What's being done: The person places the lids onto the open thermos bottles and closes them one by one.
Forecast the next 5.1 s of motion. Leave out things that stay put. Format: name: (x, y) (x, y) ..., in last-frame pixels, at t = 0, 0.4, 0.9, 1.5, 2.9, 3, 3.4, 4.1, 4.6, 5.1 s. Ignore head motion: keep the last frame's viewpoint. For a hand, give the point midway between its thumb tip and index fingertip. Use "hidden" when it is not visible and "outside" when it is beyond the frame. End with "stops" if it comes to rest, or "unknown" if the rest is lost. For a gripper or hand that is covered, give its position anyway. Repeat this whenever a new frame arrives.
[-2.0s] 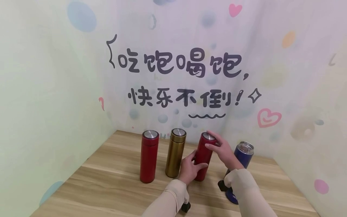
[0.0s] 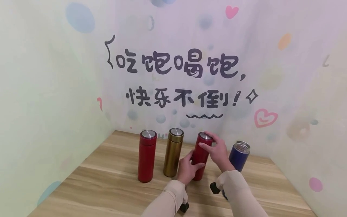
blue thermos lid: (226, 195) (226, 195) (226, 195) (226, 195) (226, 195) (226, 195) (226, 195) (231, 191) (231, 192) (233, 193)
left hand: (200, 155) (199, 155) (199, 156) (199, 155) (219, 166) (221, 167) (227, 163) (236, 157) (234, 157) (231, 158)
right hand: (201, 137) (202, 137) (202, 137) (202, 137) (228, 172) (230, 176) (228, 184) (227, 192) stops

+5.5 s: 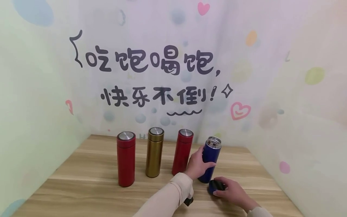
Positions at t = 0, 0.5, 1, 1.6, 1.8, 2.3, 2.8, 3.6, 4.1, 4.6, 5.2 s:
blue thermos lid: (216, 187) (223, 177) (228, 166) (231, 156) (229, 152) (225, 145) (220, 140) (215, 139) (214, 141) stops
right hand: (213, 186) (219, 173) (225, 162) (229, 153) (229, 149) (224, 142) (219, 138) (213, 137) (213, 139) stops

